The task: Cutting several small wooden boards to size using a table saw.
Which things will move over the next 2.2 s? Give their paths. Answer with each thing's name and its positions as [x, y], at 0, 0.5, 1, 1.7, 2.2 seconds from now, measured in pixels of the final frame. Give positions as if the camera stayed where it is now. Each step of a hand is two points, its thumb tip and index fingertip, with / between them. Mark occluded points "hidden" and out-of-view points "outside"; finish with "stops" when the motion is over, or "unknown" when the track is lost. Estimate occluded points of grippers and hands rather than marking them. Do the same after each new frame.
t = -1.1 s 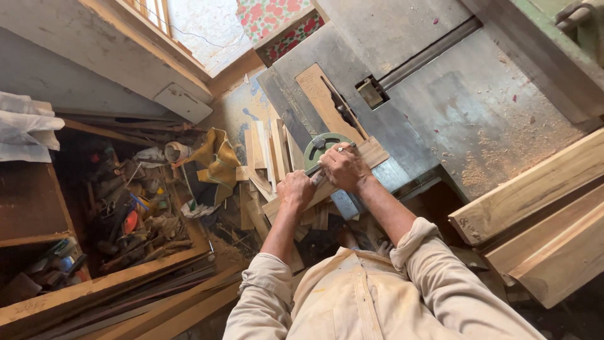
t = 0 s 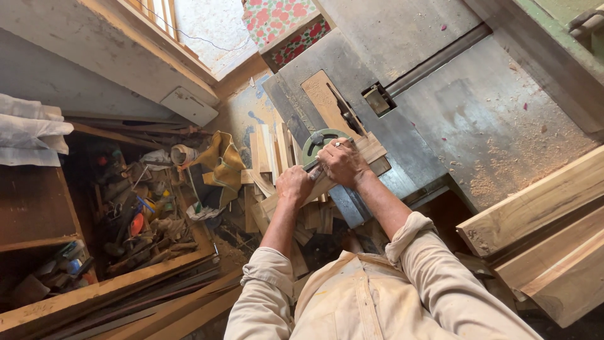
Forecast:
small wooden board: [323, 180] [321, 178] [320, 177] [320, 173] [317, 167]
green miter gauge: [325, 147] [322, 144] [322, 143] [320, 139] [317, 134]
left hand: [319, 168]/[303, 179] [316, 167]/[302, 174] [315, 165]/[300, 173] [315, 159]/[300, 170] [307, 157]/[297, 167]
right hand: [320, 159]/[320, 156] [318, 155]/[320, 152] [318, 154]/[319, 151] [315, 150]/[318, 149] [313, 145]/[315, 143]

